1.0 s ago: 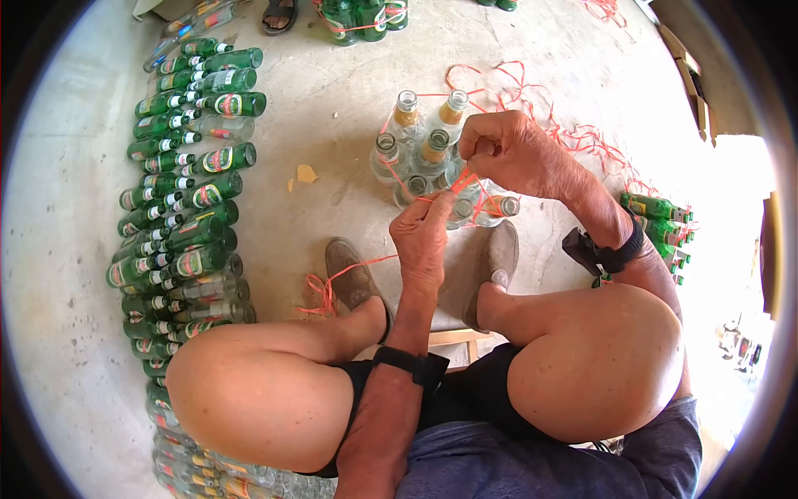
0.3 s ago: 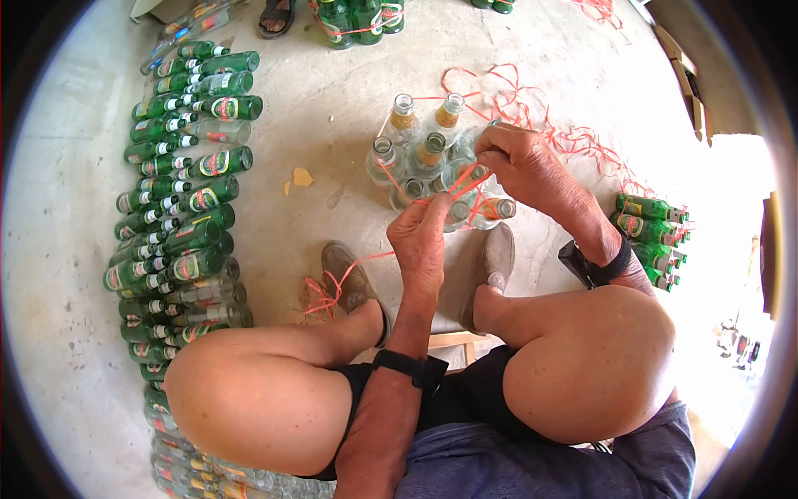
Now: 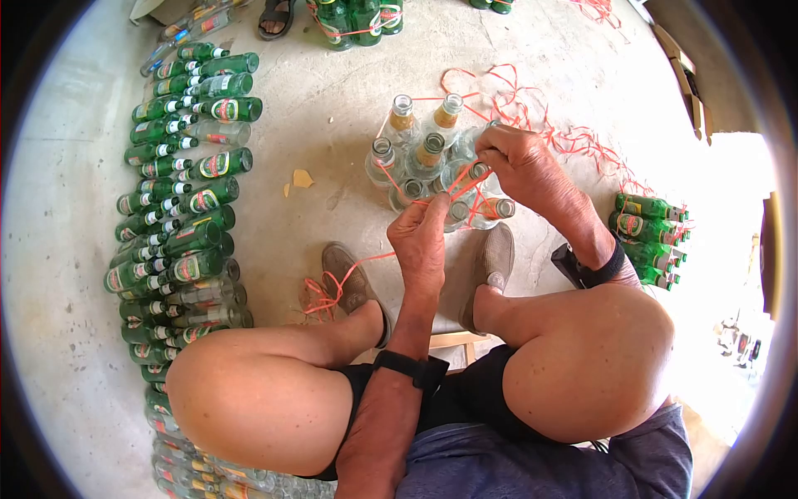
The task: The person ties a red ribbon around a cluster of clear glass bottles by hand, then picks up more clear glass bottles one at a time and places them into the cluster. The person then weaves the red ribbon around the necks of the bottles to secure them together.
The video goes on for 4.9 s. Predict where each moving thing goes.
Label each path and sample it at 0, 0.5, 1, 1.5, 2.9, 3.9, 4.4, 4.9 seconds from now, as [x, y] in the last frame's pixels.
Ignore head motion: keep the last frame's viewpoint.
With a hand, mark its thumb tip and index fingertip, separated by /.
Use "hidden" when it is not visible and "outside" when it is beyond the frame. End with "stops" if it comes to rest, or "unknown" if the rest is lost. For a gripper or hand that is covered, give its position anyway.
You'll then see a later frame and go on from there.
red ribbon: [460, 186] [459, 193] [447, 201] [439, 204] [443, 205] [476, 215] [476, 205] [470, 204]
cluster of clear glass bottles: [436, 166] [436, 166] [438, 168] [438, 170] [441, 167] [450, 167] stops
left hand: [442, 196]/[445, 202] [439, 201]/[442, 209] [423, 214]/[425, 212] [411, 213]/[410, 209] [418, 218]/[416, 215] [460, 224]/[460, 224] [451, 187]/[453, 186] [442, 183]/[443, 185]
right hand: [486, 153]/[484, 152] [495, 168]/[484, 164] [493, 190]/[483, 162] [489, 190]/[476, 162] [502, 212]/[482, 157] [519, 184]/[486, 159] stops

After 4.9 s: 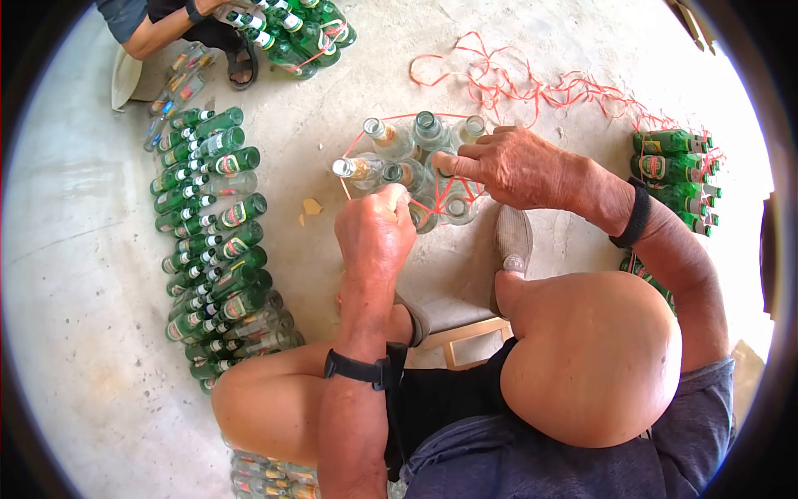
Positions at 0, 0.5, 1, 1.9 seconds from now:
left hand: [402, 195]/[406, 197] [395, 199]/[399, 201] [389, 217]/[391, 209] [390, 225]/[386, 217]

